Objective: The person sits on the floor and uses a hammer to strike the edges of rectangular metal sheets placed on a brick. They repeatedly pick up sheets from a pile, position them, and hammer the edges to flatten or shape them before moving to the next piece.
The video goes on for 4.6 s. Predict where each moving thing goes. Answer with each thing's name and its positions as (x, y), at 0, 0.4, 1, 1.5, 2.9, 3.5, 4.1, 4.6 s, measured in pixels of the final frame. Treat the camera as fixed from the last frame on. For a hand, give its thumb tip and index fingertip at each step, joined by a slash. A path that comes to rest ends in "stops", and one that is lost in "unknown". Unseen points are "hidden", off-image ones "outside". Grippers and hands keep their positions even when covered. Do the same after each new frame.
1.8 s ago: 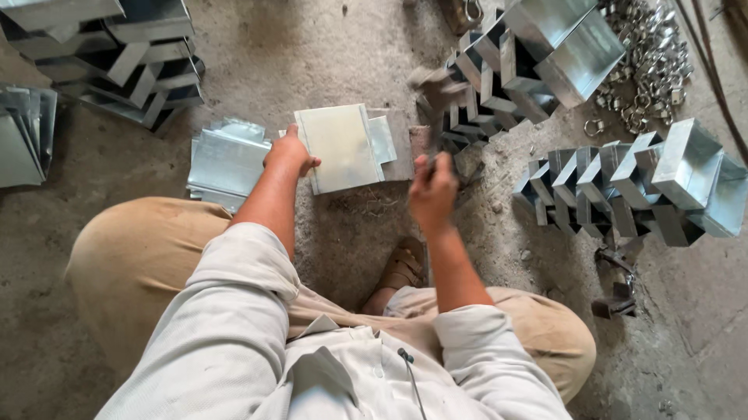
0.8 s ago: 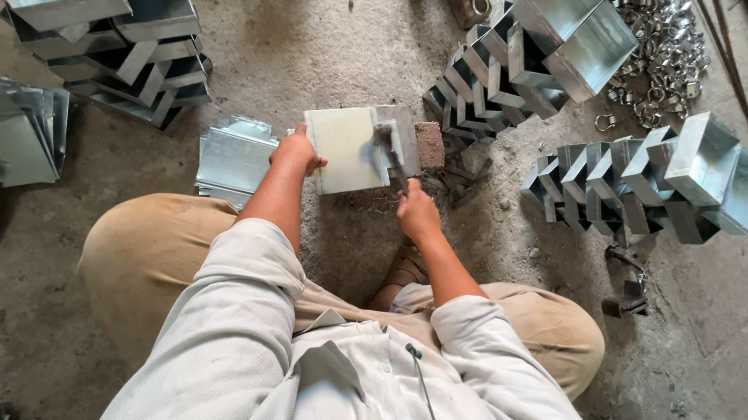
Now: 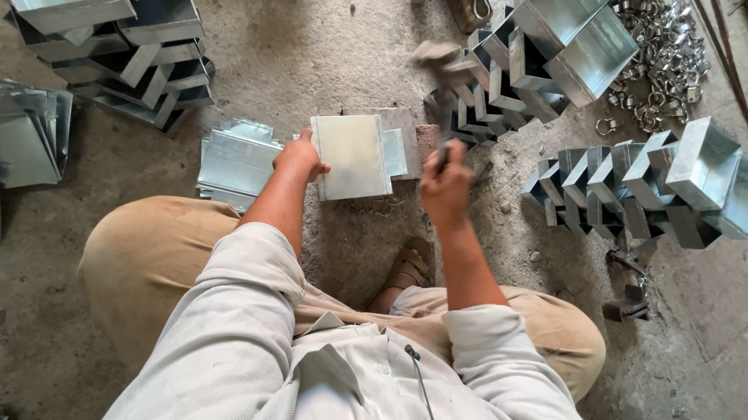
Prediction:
metal hammer: (445, 103) (397, 152) (400, 149) (456, 148) (413, 114) (443, 105) (438, 128) (417, 132)
left hand: (328, 171)/(306, 131) (328, 169)/(304, 130) (325, 169)/(305, 130) (327, 171)/(306, 130) (323, 172)/(302, 129) (323, 169)/(300, 126) (324, 156)/(295, 122) (321, 156)/(292, 121)
right hand: (438, 153)/(440, 151) (410, 181)/(418, 166) (410, 178)/(418, 169) (417, 170)/(426, 159) (416, 161)/(425, 149) (430, 155)/(435, 148) (426, 176)/(432, 171) (413, 182)/(422, 173)

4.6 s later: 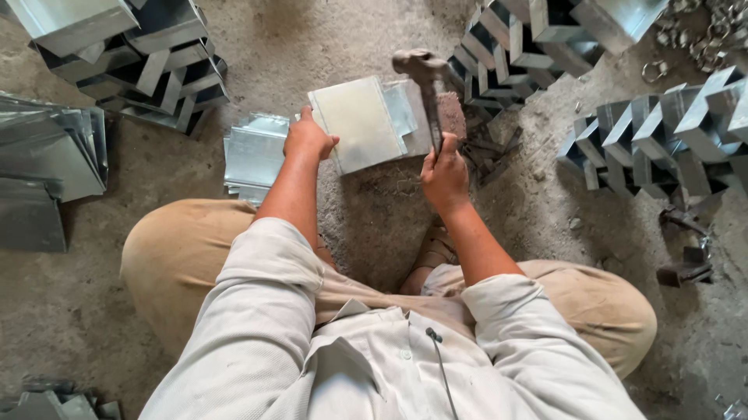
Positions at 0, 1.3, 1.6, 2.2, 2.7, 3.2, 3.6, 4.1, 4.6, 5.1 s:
metal hammer: (429, 100) (429, 137) (520, 95) (547, 116) (433, 134) (472, 150) (531, 120) (496, 97) (447, 103) (432, 129)
tabbed metal sheet: (356, 125) (348, 122) (385, 80) (363, 127) (340, 113) (348, 122) (347, 121) (351, 126) stops
left hand: (336, 141)/(303, 110) (320, 122)/(270, 85) (338, 101)/(339, 77) (339, 130)/(298, 119) (317, 129)/(279, 129) (324, 134)/(292, 133) (324, 134)/(299, 139) (325, 140)/(289, 136) (321, 147)/(277, 113) (323, 147)/(297, 117)
right hand: (431, 154)/(439, 143) (439, 178)/(444, 167) (483, 127)/(486, 131) (551, 134)/(521, 137) (432, 156)/(431, 158) (459, 161)/(440, 166) (523, 150)/(490, 139) (492, 132)/(468, 135) (451, 135)/(440, 146) (421, 139)/(422, 153)

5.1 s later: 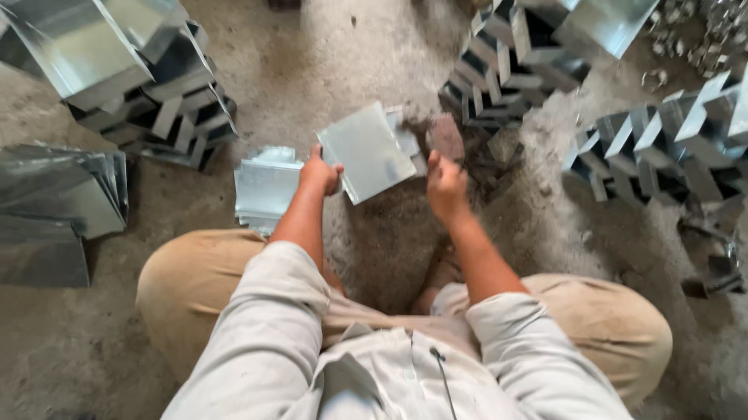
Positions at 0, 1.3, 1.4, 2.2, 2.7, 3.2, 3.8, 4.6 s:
metal hammer: (442, 146) (483, 97) (507, 126) (404, 156) (440, 148) (478, 147) (469, 152) (411, 121)
tabbed metal sheet: (367, 152) (366, 159) (368, 160) (367, 161) (371, 164) stops
left hand: (339, 169)/(315, 143) (339, 171)/(316, 149) (341, 172)/(317, 151) (349, 179)/(320, 154) stops
right hand: (431, 156)/(434, 169) (490, 134)/(473, 146) (507, 146)/(485, 147) (426, 162)/(431, 170) (449, 160)/(441, 165) (470, 147)/(465, 142) (467, 144)/(458, 152) (428, 149)/(437, 145)

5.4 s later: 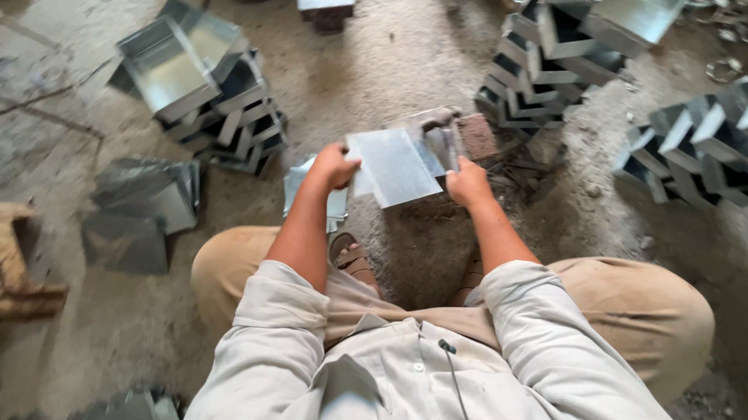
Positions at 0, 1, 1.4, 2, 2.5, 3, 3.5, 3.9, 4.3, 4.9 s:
metal hammer: (450, 146) (451, 139) (437, 128) (437, 128) (437, 128) (437, 128) (437, 128) (437, 128) (433, 148) (439, 78)
tabbed metal sheet: (393, 167) (177, 300) (212, 306) (199, 290) stops
tabbed metal sheet: (313, 194) (313, 194) (313, 194) (313, 194) (301, 176) (291, 185) (284, 132) (273, 71) (320, 99) (354, 141)
left hand: (361, 161)/(348, 151) (207, 326)/(200, 330) (280, 290)/(275, 296) (324, 204)/(288, 196) (327, 211)/(289, 197) (287, 205)/(275, 215) (277, 161)/(282, 165) (224, 75)/(238, 96) (274, 85)/(283, 91) (340, 155)/(311, 151)
right hand: (451, 170)/(455, 163) (447, 179)/(458, 162) (457, 174)/(468, 155) (465, 159)/(471, 145) (458, 157)/(463, 143) (462, 164)/(465, 151) (465, 155)/(457, 148) (454, 167)/(455, 158) (437, 173)/(450, 165) (420, 136)/(427, 145)

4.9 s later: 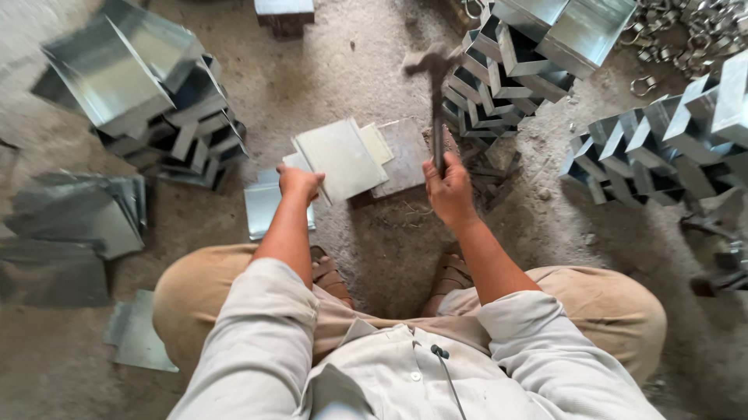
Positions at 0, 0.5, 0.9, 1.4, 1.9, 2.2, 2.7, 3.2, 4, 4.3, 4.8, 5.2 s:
metal hammer: (437, 107) (630, 176) (411, 176) (417, 172) (515, 190) (468, 114) (418, 162) (415, 160) (420, 133) (536, 183) (591, 118) (423, 124)
tabbed metal sheet: (340, 160) (350, 152) (348, 156) (351, 147) (353, 150) (348, 148) (352, 155) (358, 151) (362, 158) stops
right hand: (425, 163)/(430, 172) (639, 206)/(550, 169) (428, 184)/(425, 217) (433, 191)/(429, 213) (474, 200)/(447, 182) (471, 158)/(454, 171) (431, 174)/(432, 205) (431, 187)/(428, 198) (435, 172)/(433, 196) (478, 195)/(456, 180) (498, 167)/(473, 156) (436, 168)/(432, 188)

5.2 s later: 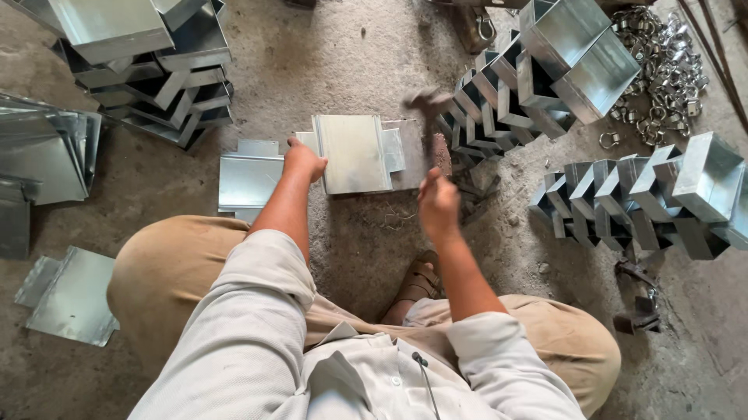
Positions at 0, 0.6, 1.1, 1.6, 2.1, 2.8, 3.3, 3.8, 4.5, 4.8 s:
metal hammer: (428, 134) (423, 135) (397, 178) (466, 178) (583, 184) (509, 187) (550, 136) (525, 104) (604, 163) (412, 154)
left hand: (326, 164)/(285, 141) (324, 166)/(283, 142) (326, 167)/(284, 143) (327, 167)/(287, 141) (328, 169)/(288, 141) (327, 167)/(289, 143) (328, 168)/(297, 149) (330, 170)/(299, 149) (326, 170)/(294, 150) (326, 168)/(292, 148)
right hand: (435, 180)/(424, 198) (428, 183)/(421, 197) (403, 190)/(408, 208) (430, 191)/(430, 192) (492, 189)/(478, 179) (451, 178)/(449, 176) (473, 162)/(465, 171) (477, 153)/(471, 166) (503, 162)/(496, 168) (412, 185)/(419, 186)

